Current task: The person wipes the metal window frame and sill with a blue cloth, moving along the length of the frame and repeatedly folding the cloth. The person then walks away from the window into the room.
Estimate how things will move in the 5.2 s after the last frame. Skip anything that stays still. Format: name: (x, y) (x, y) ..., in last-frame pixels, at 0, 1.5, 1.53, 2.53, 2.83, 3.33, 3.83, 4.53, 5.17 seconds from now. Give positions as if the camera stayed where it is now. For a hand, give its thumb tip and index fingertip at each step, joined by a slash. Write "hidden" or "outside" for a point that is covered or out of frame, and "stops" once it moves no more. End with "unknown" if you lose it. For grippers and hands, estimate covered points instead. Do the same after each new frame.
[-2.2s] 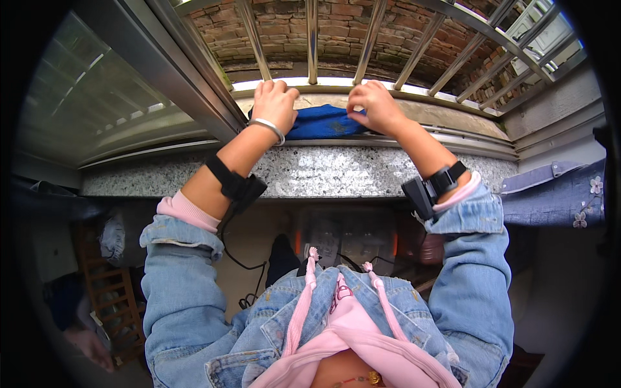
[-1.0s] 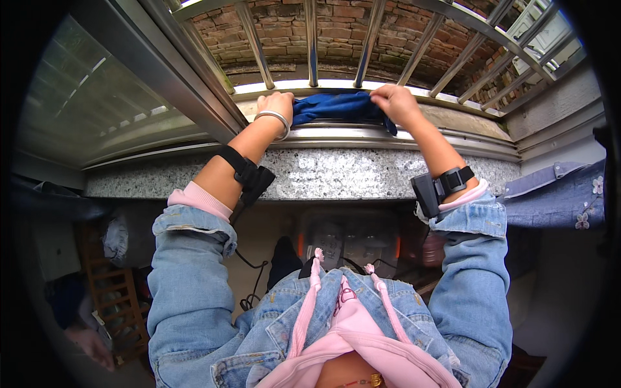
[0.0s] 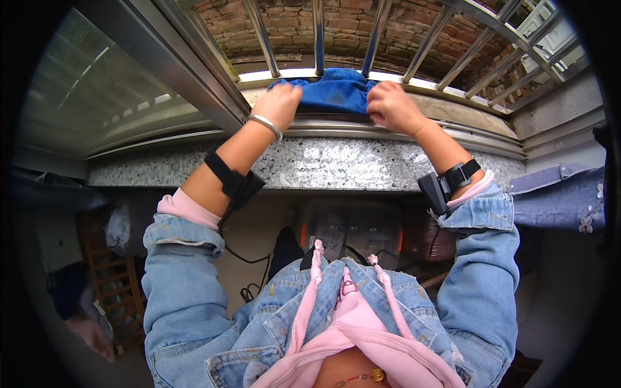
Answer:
blue cloth: (334, 92) (342, 88) (344, 87) (332, 86) (336, 84) (346, 93) (358, 88) (440, 103) (489, 114)
left hand: (290, 98)/(294, 96) (286, 118)/(288, 105) (286, 117)/(289, 105) (279, 115)/(293, 109) (279, 115)/(289, 108) (294, 115)/(294, 115) (349, 115)/(350, 113) (462, 128)/(460, 127) (512, 145)/(510, 141)
right hand: (374, 111)/(375, 110) (318, 110)/(315, 108) (317, 109)/(314, 108) (331, 113)/(328, 109) (322, 115)/(320, 109) (307, 115)/(308, 115) (365, 113)/(362, 112) (498, 137)/(497, 134) (527, 142)/(521, 137)

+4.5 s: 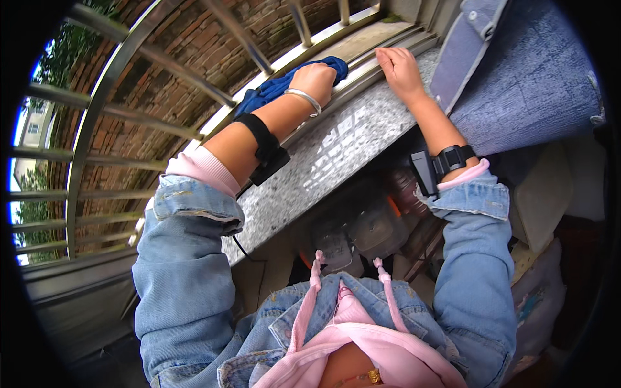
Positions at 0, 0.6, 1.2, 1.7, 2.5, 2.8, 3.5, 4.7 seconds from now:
blue cloth: (279, 87) (352, 35) (350, 42) (348, 49) (157, 169) (129, 177) (221, 154) (356, 319)
left hand: (326, 84)/(324, 84) (409, 39)/(404, 36) (424, 32)/(413, 29) (330, 82)/(326, 78) (116, 136)/(123, 137) (78, 163)/(85, 154) (168, 286)/(172, 280) (300, 319)/(343, 317)
right hand: (373, 52)/(374, 48) (419, 20)/(410, 20) (433, 19)/(433, 15) (442, 62)/(435, 53) (254, 172)/(249, 139) (184, 187)/(189, 148) (202, 155)/(212, 142) (394, 319)/(376, 315)

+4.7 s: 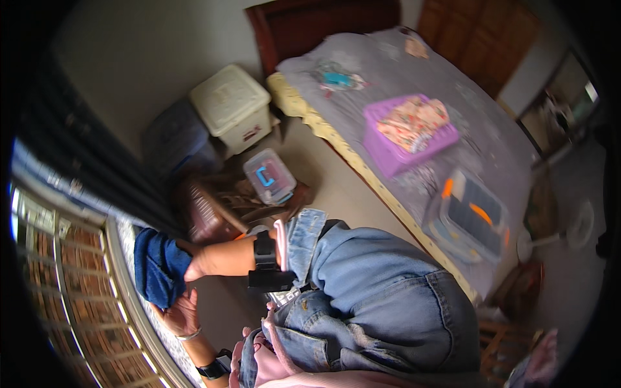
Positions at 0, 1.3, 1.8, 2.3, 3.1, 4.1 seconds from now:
blue cloth: (161, 268) (401, 377) outside hidden hidden hidden
left hand: (151, 300)/(160, 276) (379, 345)/(402, 351) (516, 350)/(520, 359) (585, 265)/(589, 274) unknown
right hand: (159, 242)/(145, 253) (403, 380)/(419, 361) unknown

